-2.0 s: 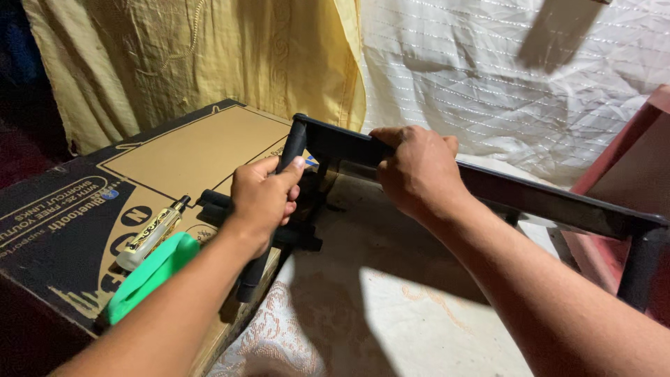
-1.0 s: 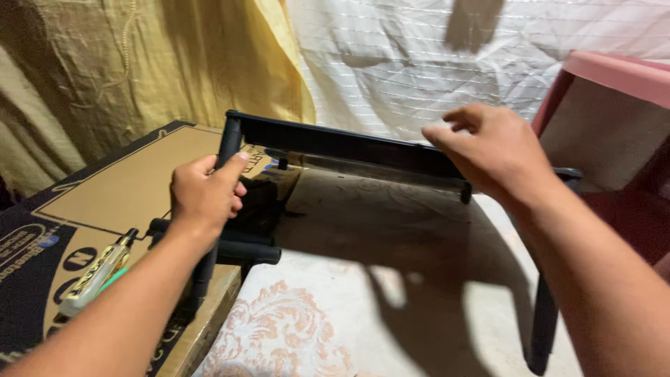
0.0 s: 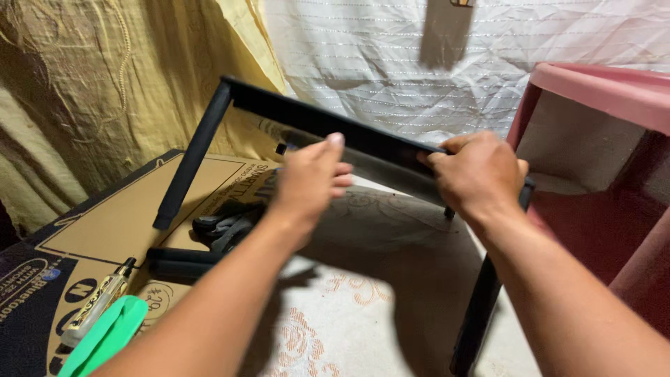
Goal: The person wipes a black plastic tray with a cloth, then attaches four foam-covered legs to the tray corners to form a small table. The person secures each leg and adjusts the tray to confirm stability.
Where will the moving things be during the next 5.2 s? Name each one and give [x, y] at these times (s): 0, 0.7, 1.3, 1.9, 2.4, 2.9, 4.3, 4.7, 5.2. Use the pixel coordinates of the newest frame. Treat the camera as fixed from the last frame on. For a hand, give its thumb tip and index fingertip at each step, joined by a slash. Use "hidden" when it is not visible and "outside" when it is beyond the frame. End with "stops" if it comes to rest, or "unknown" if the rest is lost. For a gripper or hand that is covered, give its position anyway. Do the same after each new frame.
black plastic tray: [372, 149] [374, 146] [350, 146] [361, 186] [362, 211] [359, 188] [339, 153] [342, 167] [353, 169]
left hand: [336, 136]/[346, 151] [382, 110]/[314, 113] [336, 91]/[324, 95] [302, 104]/[308, 115] [309, 120]/[317, 136] [136, 96]/[162, 126] [204, 161]/[220, 178] [205, 156]/[224, 178] [198, 141]/[213, 164]
right hand: [427, 153]/[437, 152] [402, 155]/[399, 152] [362, 126]/[361, 148] [443, 192]/[451, 203] [442, 235]/[427, 244] [433, 218]/[426, 218] [473, 212]/[471, 224] [500, 211]/[488, 215] [503, 217]/[488, 228]

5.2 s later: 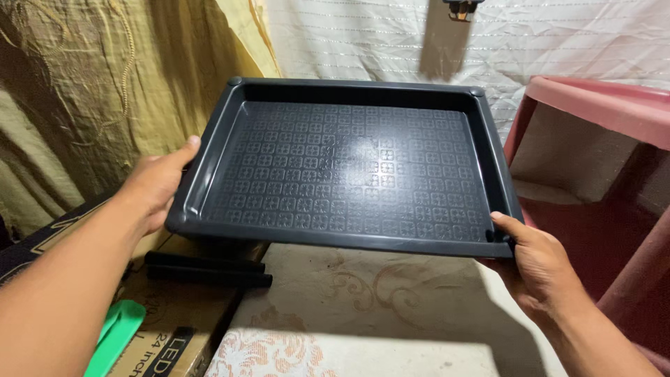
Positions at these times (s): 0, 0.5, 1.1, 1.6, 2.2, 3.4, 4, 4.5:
black plastic tray: [351, 168] [372, 171] [364, 198] [357, 206] [358, 192] [346, 134] [340, 136] [346, 138]
black tube leg: [209, 276] [209, 276] [209, 276] [210, 279] [203, 292] [290, 244] [450, 278] [396, 289]
left hand: [195, 139]/[210, 162] [214, 193]/[225, 213] [236, 266]/[237, 265] [239, 292]/[248, 268] [241, 295]/[249, 272] [316, 231]/[320, 207] [465, 264]/[454, 248] [399, 312]/[422, 298]
right hand: [500, 215]/[486, 226] [483, 224]/[475, 221] [475, 254]/[461, 265] [465, 268]/[462, 277] [474, 233]/[464, 245] [488, 149]/[474, 167] stops

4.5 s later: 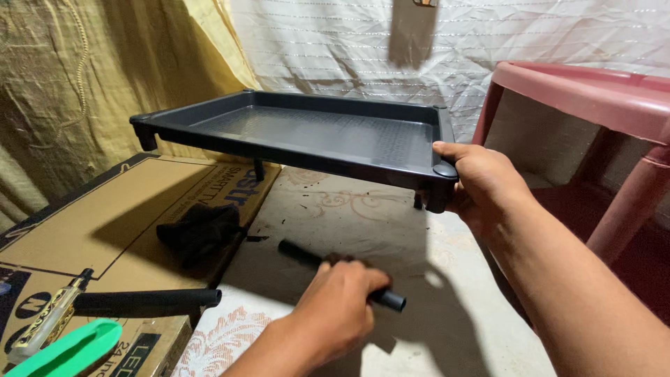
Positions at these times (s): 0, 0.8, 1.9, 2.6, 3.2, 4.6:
black tube leg: [342, 274] [318, 307] [413, 256] [417, 243] [417, 249] [431, 249]
left hand: [361, 302]/[384, 288] [323, 283]/[309, 285] [438, 245]/[425, 259] [433, 244]/[423, 242] [435, 245]/[425, 242] [350, 142]/[377, 160]
right hand: [438, 143]/[428, 161] [437, 145]/[424, 161] [434, 131]/[422, 146] [433, 133]/[424, 151] [432, 137]/[421, 156] [463, 139]/[432, 159]

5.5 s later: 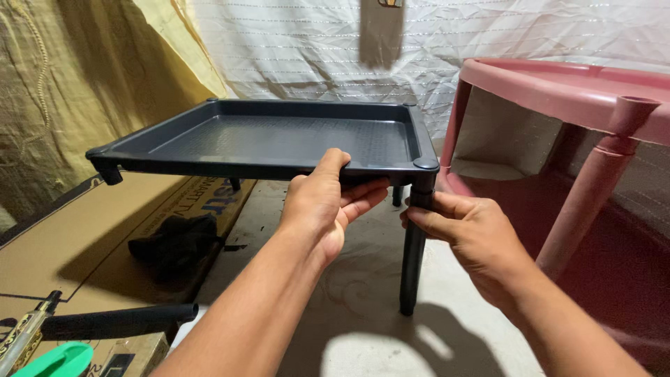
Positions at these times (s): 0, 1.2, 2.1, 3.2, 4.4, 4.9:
left hand: [345, 155]/[362, 165] [405, 203]/[422, 161] [407, 185]/[430, 159] [405, 191]/[424, 157] [421, 168]/[419, 195] [424, 165]/[420, 191]
right hand: [414, 213]/[403, 204] [406, 210]/[407, 199] [400, 197]/[404, 205] [399, 196]/[405, 204] [401, 199]/[404, 202] [410, 204]/[402, 201]

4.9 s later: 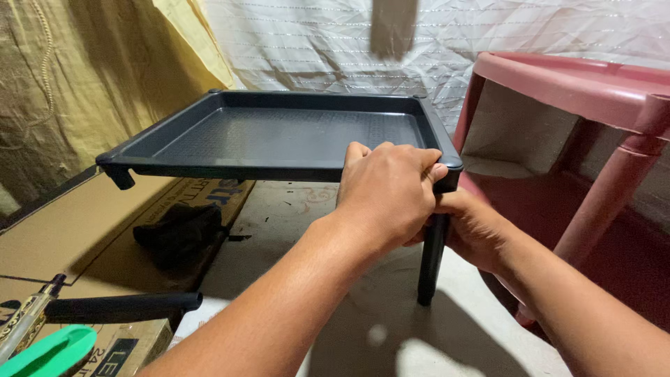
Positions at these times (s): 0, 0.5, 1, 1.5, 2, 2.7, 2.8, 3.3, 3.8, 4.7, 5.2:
black plastic tray: [298, 134] [295, 138] [297, 135] [312, 134] [324, 137] [335, 134] [337, 133] [320, 134] [322, 135] [363, 137] [362, 140]
black tube leg: [432, 249] [433, 250] [435, 247] [463, 237] [479, 231] [485, 237] [478, 240] [468, 251] [467, 247] [476, 228] [473, 232]
left hand: [440, 163]/[434, 190] [441, 163]/[440, 172] [442, 167]/[437, 161] [242, 137]/[222, 129] [187, 164]/[133, 159] [192, 142]/[141, 124] [231, 130]/[188, 106] [412, 183]/[429, 152] [442, 174]/[418, 159] [432, 135]/[411, 124] [445, 126]/[422, 116]
right hand: [420, 202]/[412, 198] [417, 198]/[426, 211] [423, 202]/[429, 209] [448, 191]/[453, 196] [468, 182]/[463, 184] [469, 175]/[475, 182] [464, 177]/[470, 182] [455, 192]/[456, 196] [455, 193]/[456, 198] [441, 195]/[440, 197] [441, 199]/[438, 200]

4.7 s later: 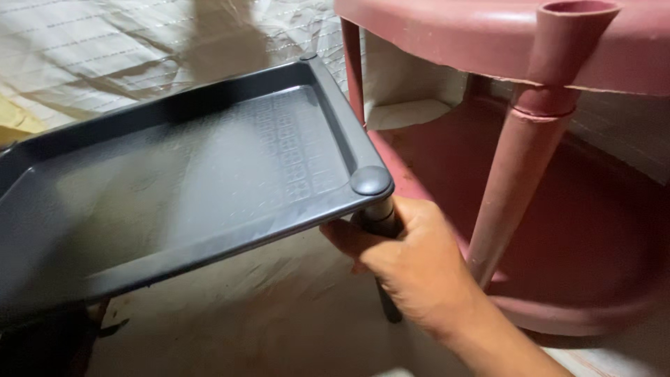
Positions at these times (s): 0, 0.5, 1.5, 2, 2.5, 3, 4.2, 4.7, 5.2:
black plastic tray: [173, 183] [174, 187] [68, 211] [62, 211] [48, 227] [21, 239] [31, 249] [44, 210] [32, 210]
black tube leg: [385, 267] [384, 272] [370, 289] [372, 292] [367, 296] [343, 342] outside [347, 320] [345, 318]
left hand: [323, 112]/[297, 102] [329, 101]/[302, 90] [251, 254]/[299, 185] [262, 264]/[309, 183] [274, 249]/[322, 175] outside/[45, 232] outside outside outside
right hand: [327, 231]/[329, 230] [330, 236]/[329, 234] [337, 216]/[331, 219] [332, 231]/[331, 226] [211, 367]/[211, 353] [96, 291]/[88, 287] outside/[60, 287] outside/[9, 251] outside/[8, 231]

